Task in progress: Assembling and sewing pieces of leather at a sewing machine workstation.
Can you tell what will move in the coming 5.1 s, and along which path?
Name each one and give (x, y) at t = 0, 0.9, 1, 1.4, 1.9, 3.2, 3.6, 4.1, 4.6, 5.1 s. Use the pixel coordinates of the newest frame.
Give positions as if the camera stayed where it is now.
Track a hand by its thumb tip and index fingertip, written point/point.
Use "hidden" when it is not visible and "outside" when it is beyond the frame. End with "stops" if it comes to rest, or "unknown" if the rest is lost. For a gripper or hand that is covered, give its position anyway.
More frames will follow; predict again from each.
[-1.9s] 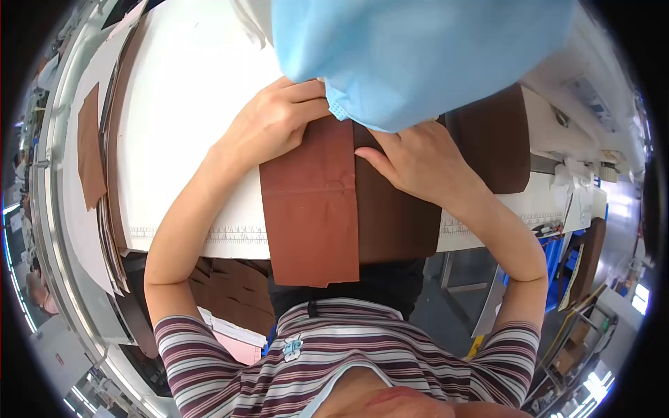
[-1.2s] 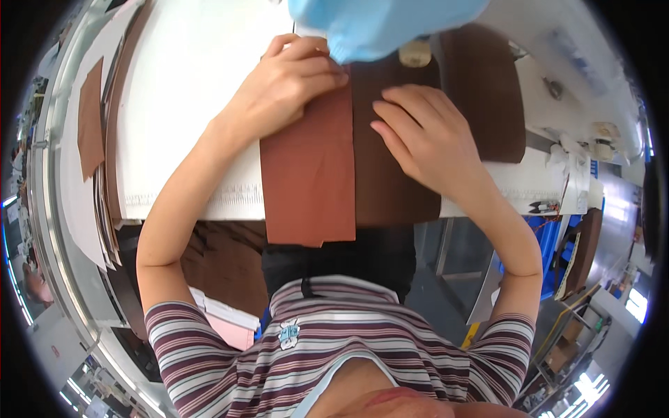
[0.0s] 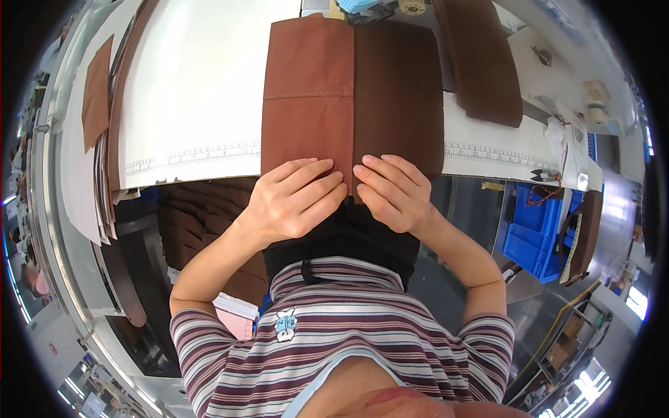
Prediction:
reddish-brown leather piece with white backing: (308, 99) (307, 76) (306, 61) (304, 48) (302, 44) outside outside outside (245, 39) (209, 94)
dark brown leather panel: (398, 99) (399, 93) (398, 93) (399, 95) (400, 76) hidden hidden hidden hidden (286, 84)
dark brown leather panel: (481, 61) (481, 61) (481, 61) (481, 61) (481, 61) (481, 61) (481, 61) (481, 61) (475, 75) (433, 150)
left hand: (330, 195)/(339, 185) (343, 99)/(352, 73) (341, 98)/(351, 75) (331, 78)/(344, 63) (321, 107)/(332, 93) (324, 43)/(333, 34) (320, 41)/(336, 33) (314, 26)/(327, 20) outside (180, 124)/(199, 119)
right hand: (362, 187)/(366, 189) (366, 170)/(362, 163) (366, 164)/(364, 156) (370, 140)/(363, 129) (366, 103)/(363, 94) (412, 67)/(402, 57) (420, 32)/(400, 15) (443, 88)/(448, 75) (464, 63)/(469, 57) (419, 130)/(423, 121)

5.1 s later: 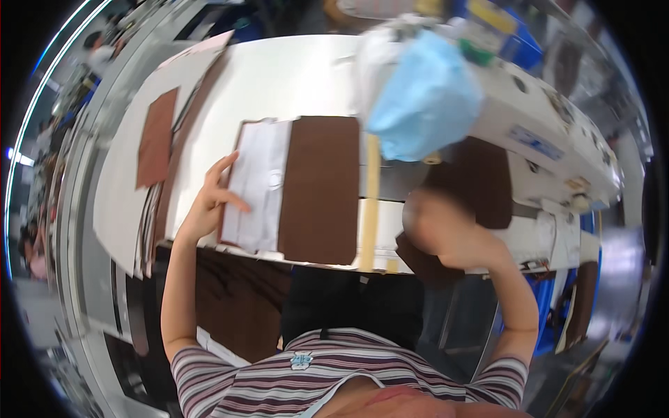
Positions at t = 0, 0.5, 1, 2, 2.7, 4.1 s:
reddish-brown leather piece with white backing: (256, 186) (273, 190) (199, 321) (223, 344) (207, 312) (251, 312)
dark brown leather panel: (321, 190) (336, 195) (234, 293) (258, 320) (240, 304) (232, 271)
dark brown leather panel: (431, 256) (397, 253) (400, 247) (399, 247) (337, 250) (337, 250)
left hand: (227, 204)/(247, 207) (267, 176)/(248, 166) (183, 324)/(180, 314) (211, 345)/(211, 338) (223, 323)/(222, 326) (214, 334)/(212, 331)
right hand: (422, 238)/(426, 232) (387, 262)/(381, 223) (407, 225)/(400, 194) (408, 216)/(402, 187) (316, 291)/(304, 262) (262, 318)/(239, 312)

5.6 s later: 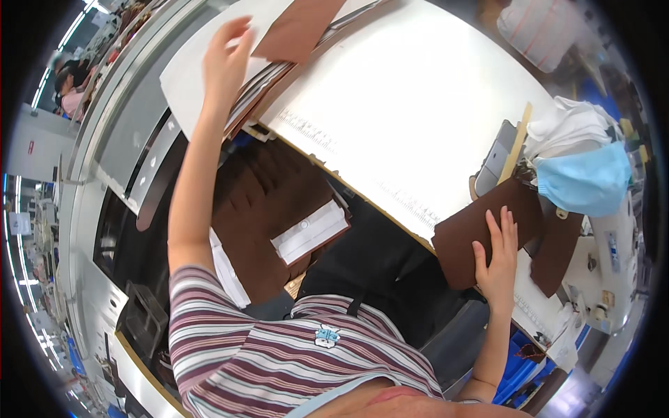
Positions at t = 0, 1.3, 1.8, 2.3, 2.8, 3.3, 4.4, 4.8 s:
reddish-brown leather piece with white backing: (298, 26) (427, 203) (436, 222) (439, 214) (440, 211) (442, 205) (464, 199) (452, 200)
dark brown leather panel: (484, 232) (507, 247) (508, 250) (508, 250) (510, 249) (506, 251) (518, 244) (515, 240)
left hand: (250, 37)/(241, 26) (482, 168)/(484, 172) (491, 174)/(498, 176) (485, 164)/(499, 175) (487, 164)/(499, 173) (489, 169)/(501, 176) (446, 265)/(457, 261) (475, 229)/(493, 214)
right hand: (481, 240)/(493, 212) (490, 223)/(508, 190) (494, 223)/(509, 196) (493, 222)/(508, 197) (493, 220)/(510, 193) (490, 228)/(504, 205) (448, 282)/(451, 276) (446, 286)/(447, 279)

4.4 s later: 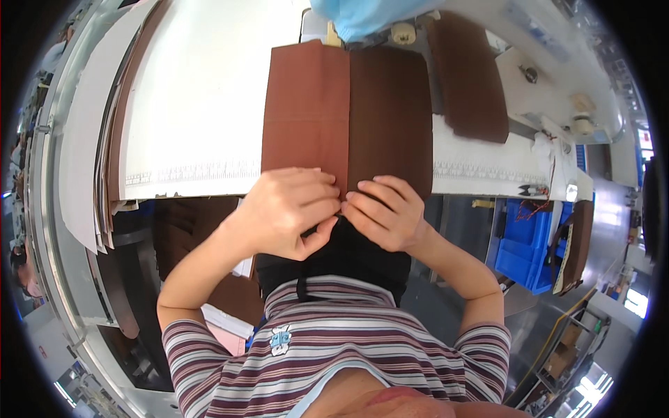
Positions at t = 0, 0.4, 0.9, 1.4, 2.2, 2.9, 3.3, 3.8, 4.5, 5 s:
reddish-brown leather piece with white backing: (306, 120) (303, 122) (304, 87) (303, 73) (288, 42) (282, 14) (287, 10) outside (144, 250) (214, 233)
dark brown leather panel: (390, 120) (386, 131) (390, 126) (388, 130) hidden hidden hidden hidden (191, 259) (185, 224)
left hand: (329, 201)/(336, 189) (341, 139)/(348, 109) (337, 120)/(348, 95) (324, 102)/(330, 88) (314, 97)/(329, 86) (320, 64)/(325, 56) (319, 59)/(330, 54) outside (146, 269)/(144, 258) (235, 217)/(224, 205)
right hand: (355, 212)/(350, 205) (354, 218)/(347, 211) (360, 184)/(353, 173) (362, 147)/(355, 136) (356, 92)/(351, 79) (389, 90)/(385, 80) (397, 53)/(409, 41) (390, 128)/(405, 112) (360, 151)/(359, 146) (362, 145)/(361, 141)

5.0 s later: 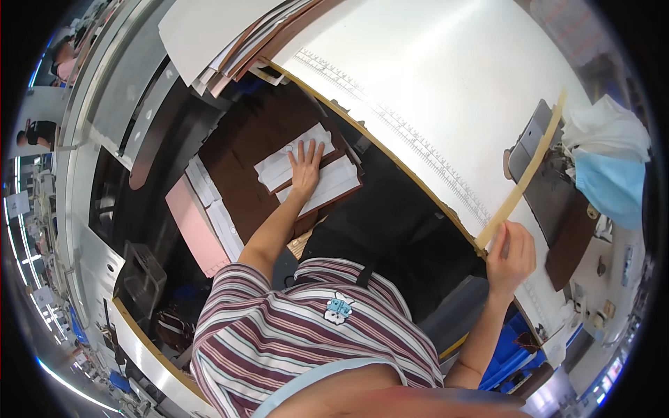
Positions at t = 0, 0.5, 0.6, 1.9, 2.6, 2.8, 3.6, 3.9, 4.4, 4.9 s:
large gray cardboard sheet: (209, 29) (209, 29) outside outside hidden outside (260, 191) (268, 176) (267, 170) (300, 188)
left hand: (318, 160)/(319, 143) (170, 47)/(146, 40) (163, 43)/(145, 46) unknown
right hand: (505, 224)/(509, 222) (504, 227)/(507, 226) (504, 227)/(507, 226) (457, 75)/(500, 29) unknown

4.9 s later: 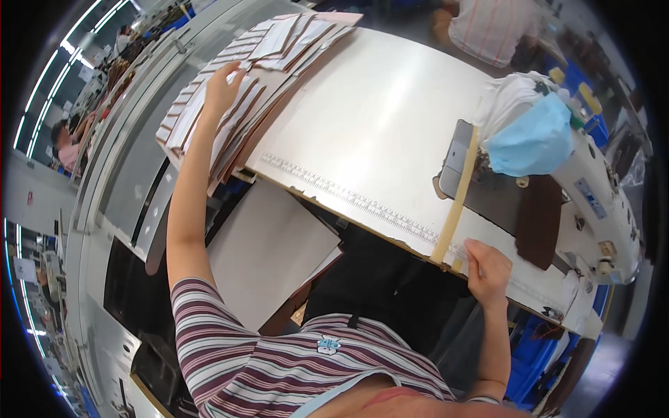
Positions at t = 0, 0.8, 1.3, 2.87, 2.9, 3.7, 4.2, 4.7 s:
reddish-brown leather piece with white backing: (199, 104) (297, 21) (413, 172) (425, 218) (425, 218) (434, 205) (435, 205) (431, 209)
dark brown leather panel: (539, 219) (540, 234) (485, 235) (483, 245) (483, 246) (488, 234) stops
left hand: (244, 70)/(239, 60) (278, 16)/(264, 5) (394, 157)/(407, 141) (452, 170)/(464, 176) (453, 169)/(465, 175) (420, 271)/(430, 266) (421, 274)/(428, 270) (456, 221)/(468, 210)
right hand: (474, 252)/(471, 245) (531, 226)/(536, 226) (464, 236)/(468, 210) (472, 215)/(483, 189) (473, 214)/(483, 189) (435, 279)/(438, 276) stops

